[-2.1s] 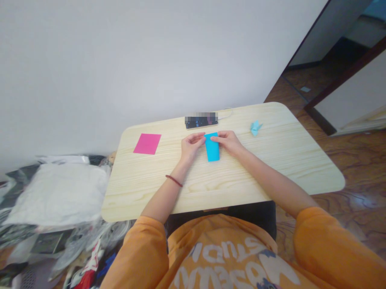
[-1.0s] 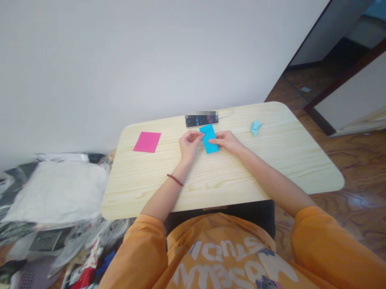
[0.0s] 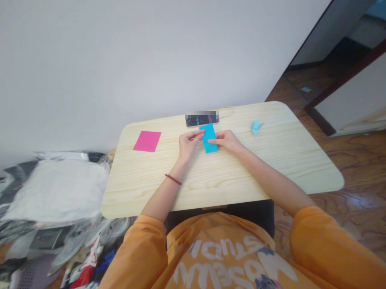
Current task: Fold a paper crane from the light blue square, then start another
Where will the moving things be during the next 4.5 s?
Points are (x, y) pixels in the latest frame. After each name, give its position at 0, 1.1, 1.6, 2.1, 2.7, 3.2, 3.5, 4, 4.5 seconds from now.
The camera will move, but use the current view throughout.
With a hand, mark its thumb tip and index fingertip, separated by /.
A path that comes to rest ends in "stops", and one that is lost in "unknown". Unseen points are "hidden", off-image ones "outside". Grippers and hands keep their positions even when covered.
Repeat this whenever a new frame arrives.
bright blue origami paper: (209, 138) (212, 143) (213, 145) (210, 141) (208, 138) (199, 132) (206, 135) (208, 136) (205, 133)
left hand: (204, 134)/(204, 131) (209, 142)/(210, 134) (210, 144)/(212, 136) (209, 141)/(206, 131) (205, 138)/(200, 130) (197, 134)/(191, 126) (204, 136)/(197, 128) (205, 137)/(200, 130) (202, 135)/(195, 128)
right hand: (207, 142)/(209, 142) (213, 132)/(214, 133) (214, 131)/(214, 132) (210, 138)/(211, 133) (209, 137)/(213, 138) (215, 132)/(218, 139) (210, 135)/(215, 140) (210, 133)/(213, 137) (211, 131)/(216, 138)

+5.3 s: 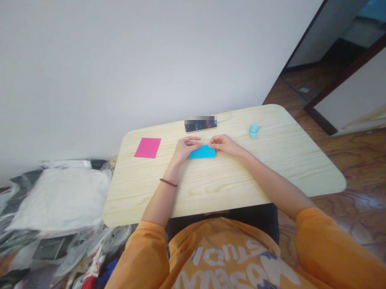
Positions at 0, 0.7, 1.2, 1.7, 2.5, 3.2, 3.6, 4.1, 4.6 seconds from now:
bright blue origami paper: (202, 152) (207, 152) (206, 150) (204, 148) (206, 150) (206, 145) (206, 141) (208, 147) (201, 141)
left hand: (203, 145)/(200, 140) (204, 147)/(202, 145) (207, 145)/(204, 145) (205, 142)/(203, 143) (207, 145)/(203, 144) (198, 145)/(194, 147) (197, 136)/(196, 139) (206, 142)/(204, 143) (198, 138)/(196, 138)
right hand: (207, 146)/(211, 147) (209, 143)/(213, 144) (208, 143)/(212, 144) (208, 143)/(212, 145) (207, 143)/(212, 143) (209, 139)/(214, 140) (211, 135)/(217, 138) (207, 141)/(210, 141) (213, 134)/(214, 134)

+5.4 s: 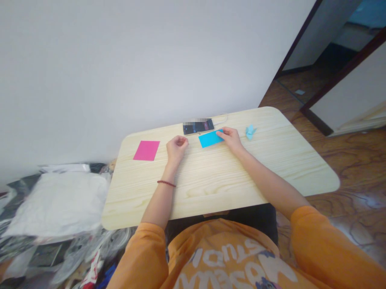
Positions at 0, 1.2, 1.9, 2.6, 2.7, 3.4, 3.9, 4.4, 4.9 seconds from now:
bright blue origami paper: (211, 139) (207, 144) (206, 144) (196, 140) (197, 140) (200, 147) (201, 145) (203, 139) (206, 143)
left hand: (188, 141)/(188, 141) (212, 154)/(205, 140) (205, 151)/(205, 140) (194, 140)/(191, 139) (194, 139)/(192, 139) (197, 142)/(194, 139) (201, 145)/(191, 131) (201, 145)/(199, 135) (204, 142)/(198, 135)
right hand: (214, 132)/(217, 134) (209, 138)/(211, 136) (209, 138)/(211, 136) (208, 148)/(199, 143) (209, 147)/(200, 143) (205, 153)/(202, 149) (205, 151)/(204, 147) (207, 141)/(208, 139) (207, 143)/(210, 139)

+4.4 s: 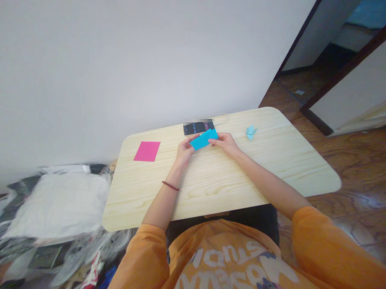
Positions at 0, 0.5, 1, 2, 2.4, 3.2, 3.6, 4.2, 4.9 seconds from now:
bright blue origami paper: (204, 140) (206, 144) (206, 143) (206, 145) (207, 145) (208, 145) (209, 147) (209, 147) (203, 142)
left hand: (201, 146)/(199, 135) (204, 143)/(198, 135) (204, 143)/(198, 138) (206, 143)/(202, 143) (206, 143)/(202, 143) (206, 143)/(203, 143) (207, 144)/(204, 144) (207, 144)/(204, 144) (201, 140)/(197, 141)
right hand: (208, 141)/(208, 140) (207, 144)/(211, 139) (209, 139)/(213, 137) (210, 137)/(214, 135) (211, 136)/(214, 134) (212, 135)/(215, 133) (212, 135)/(211, 134) (212, 135)/(212, 134) (207, 142)/(209, 136)

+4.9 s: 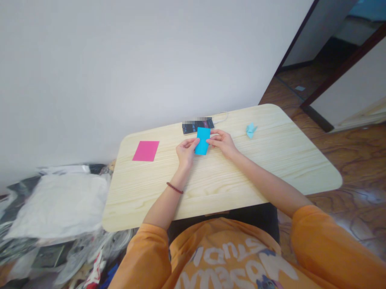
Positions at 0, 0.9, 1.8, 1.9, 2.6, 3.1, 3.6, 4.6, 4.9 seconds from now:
left hand: (200, 139)/(197, 140) (202, 140)/(199, 141) (203, 140)/(200, 141) (203, 141)/(200, 141) (202, 140)/(198, 140) (204, 141)/(200, 139) (207, 142)/(203, 139) (203, 140)/(199, 137) (200, 138)/(195, 135)
right hand: (206, 141)/(208, 134) (204, 146)/(207, 142) (204, 148)/(205, 144) (204, 149)/(205, 144) (207, 142)/(206, 138) (209, 135)/(213, 139) (211, 131)/(216, 137) (208, 133)/(213, 142) (205, 135)/(212, 145)

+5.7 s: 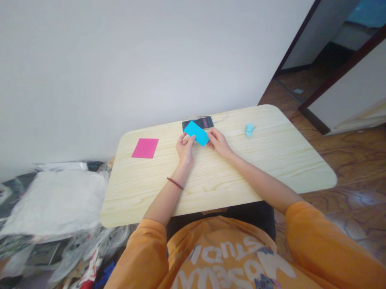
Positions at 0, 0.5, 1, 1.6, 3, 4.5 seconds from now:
bright blue origami paper: (197, 134) (200, 143) (194, 140) (202, 143) (206, 141) (199, 145)
left hand: (195, 135)/(188, 132) (201, 138)/(196, 134) (191, 135)/(186, 131) (199, 140)/(198, 137) (197, 145)/(196, 136) (194, 140)/(192, 138)
right hand: (206, 132)/(209, 138) (204, 137)/(207, 140) (207, 136)/(209, 137) (208, 134)/(208, 135) (209, 135)/(211, 137) (205, 147)/(201, 144)

